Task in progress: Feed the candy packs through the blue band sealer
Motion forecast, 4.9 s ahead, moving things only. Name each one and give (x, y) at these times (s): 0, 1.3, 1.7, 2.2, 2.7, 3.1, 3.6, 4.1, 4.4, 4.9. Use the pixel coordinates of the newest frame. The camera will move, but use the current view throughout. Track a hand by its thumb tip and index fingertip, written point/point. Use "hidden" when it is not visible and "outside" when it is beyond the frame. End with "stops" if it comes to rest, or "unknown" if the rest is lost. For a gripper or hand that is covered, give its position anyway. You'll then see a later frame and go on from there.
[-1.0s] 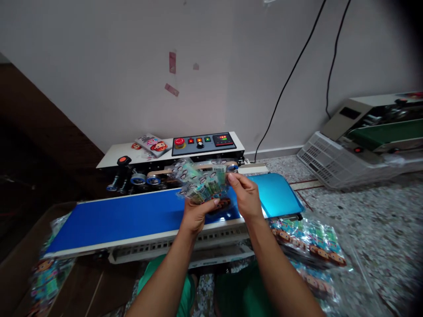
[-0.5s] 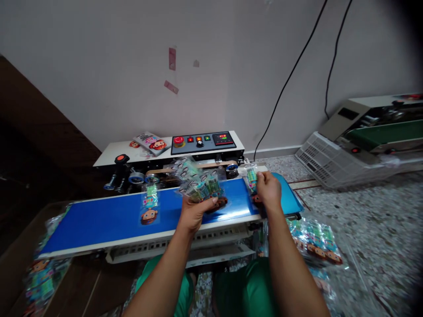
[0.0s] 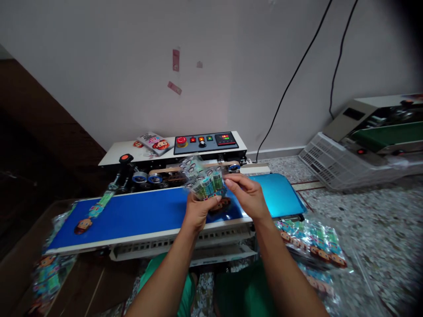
candy pack: (219, 182) hidden (166, 200) (166, 200) (166, 200) hidden hidden hidden hidden hidden
candy pack: hidden (218, 184) (232, 183) (252, 187) (211, 193) (166, 200) (166, 200) hidden hidden hidden
candy pack: hidden hidden hidden hidden (222, 173) (225, 176) (239, 174) (249, 177) (254, 185) hidden
left hand: (223, 196)/(215, 184) (225, 197)/(218, 187) (226, 198)/(219, 189) (225, 198)/(218, 191) (227, 199)/(220, 189) (230, 204)/(224, 190) (232, 201)/(224, 189) (223, 195)/(218, 185) stops
right hand: (230, 181)/(224, 176) (224, 182)/(224, 177) (247, 172)/(244, 173) (257, 171)/(255, 174) (237, 171)/(230, 169) (236, 172)/(229, 166) (254, 172)/(246, 170) (263, 169)/(256, 168) (262, 173)/(259, 176) (235, 173)/(231, 169)

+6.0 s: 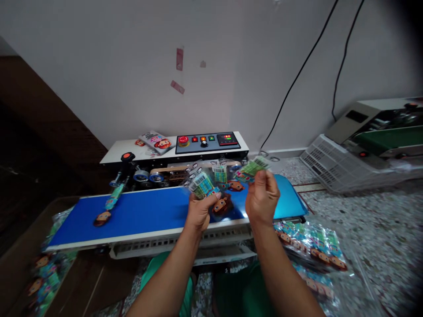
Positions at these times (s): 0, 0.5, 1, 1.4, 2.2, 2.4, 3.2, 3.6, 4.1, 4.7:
candy pack: (250, 173) (251, 176) (238, 184) (208, 189) (119, 206) (119, 206) hidden hidden hidden hidden
candy pack: (219, 176) (217, 175) (221, 176) (229, 178) hidden hidden (125, 205) (125, 205) hidden hidden
candy pack: hidden hidden hidden hidden hidden (223, 181) (244, 183) (254, 188) (236, 187) (174, 199)
candy pack: hidden hidden hidden hidden hidden hidden (212, 174) (210, 174) (214, 175) (253, 181)
right hand: (259, 173)/(252, 174) (262, 172)/(254, 173) (245, 171)/(244, 172) (239, 176)/(235, 173) (236, 175)/(232, 170) (231, 179)/(224, 174) (257, 176)/(250, 169) (260, 170)/(257, 176) (245, 168)/(247, 168) (261, 169)/(256, 174)

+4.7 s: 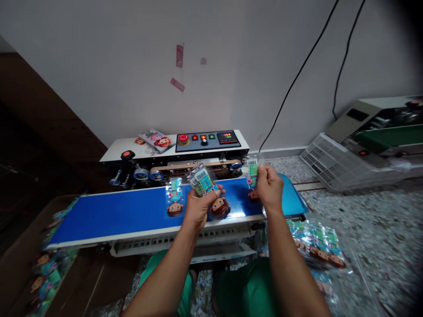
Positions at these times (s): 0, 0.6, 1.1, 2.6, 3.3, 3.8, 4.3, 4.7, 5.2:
candy pack: (253, 179) (209, 188) (171, 196) hidden hidden hidden hidden hidden hidden
candy pack: hidden hidden (241, 182) (150, 200) (150, 200) hidden hidden hidden hidden
candy pack: hidden hidden hidden (252, 186) (185, 191) (185, 191) (185, 191) hidden hidden
candy pack: hidden hidden hidden hidden (234, 181) (251, 185) (210, 191) (168, 197) (168, 197)
candy pack: hidden hidden hidden hidden hidden hidden hidden (254, 183) (236, 189)
left hand: (221, 190)/(218, 186) (223, 193)/(218, 185) (216, 189)/(211, 181) (224, 192)/(217, 190) (215, 185)/(212, 178) (222, 190)/(220, 190) (227, 192)/(220, 184) (215, 183)/(217, 184) (219, 183)/(222, 183)
right hand: (262, 167)/(256, 172) (230, 178)/(224, 175) (251, 172)/(245, 170) (258, 173)/(258, 176) (244, 173)/(239, 174) (258, 172)/(257, 174) (224, 183)/(220, 180) (262, 170)/(256, 172) (244, 169)/(242, 169)

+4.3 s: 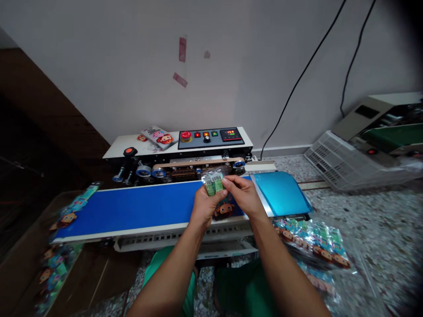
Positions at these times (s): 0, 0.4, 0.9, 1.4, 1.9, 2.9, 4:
candy pack: (213, 189) (170, 195) (170, 195) (170, 195) hidden hidden hidden
candy pack: hidden (258, 181) (240, 187) (186, 193) (186, 193) (186, 193) hidden
candy pack: hidden (215, 195) (220, 198) (250, 181) (242, 187) (124, 204) (156, 300)
left hand: (230, 190)/(223, 182) (219, 181)/(220, 182) (222, 181)/(225, 181) (214, 182)/(212, 168) (220, 185)/(222, 176) (98, 234)/(107, 224) (135, 262)/(145, 248)
right hand: (228, 181)/(223, 178) (266, 168)/(260, 170) (247, 167)/(245, 167) (257, 172)/(251, 174) (252, 170)/(254, 166) (191, 242)/(184, 235) (169, 288)/(171, 274)

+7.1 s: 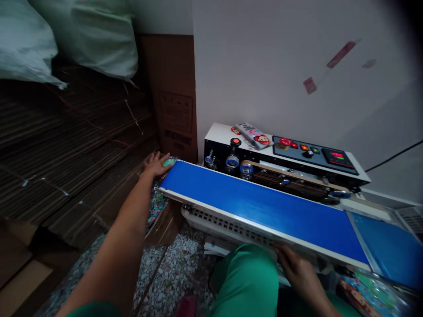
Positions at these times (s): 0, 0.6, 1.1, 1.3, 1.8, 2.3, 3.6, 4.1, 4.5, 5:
bunch of candy packs: hidden hidden hidden hidden hidden (392, 309) hidden hidden (392, 309) outside
left hand: (171, 166)/(168, 157) (159, 190)/(157, 179) (162, 197)/(160, 188) (164, 201)/(163, 192) (145, 200)/(143, 194) (290, 265)/(291, 258) (334, 269)/(336, 266) (338, 271)/(338, 268) (391, 305)/(389, 302) outside
right hand: (276, 252)/(270, 248) (271, 251)/(266, 248) (273, 253)/(268, 248) (272, 253)/(267, 248) (278, 248)/(271, 241) outside unknown

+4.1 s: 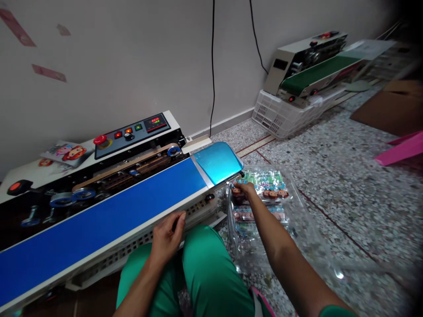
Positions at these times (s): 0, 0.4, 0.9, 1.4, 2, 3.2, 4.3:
bunch of candy packs: hidden (248, 191) (245, 153) (215, 158) (168, 172) (149, 165) (152, 170)
left hand: (184, 220)/(187, 215) (204, 217)/(208, 213) (250, 170)/(242, 150) (222, 174)/(216, 157) (149, 202)/(155, 180) (147, 175)/(146, 166) (150, 182)/(149, 170)

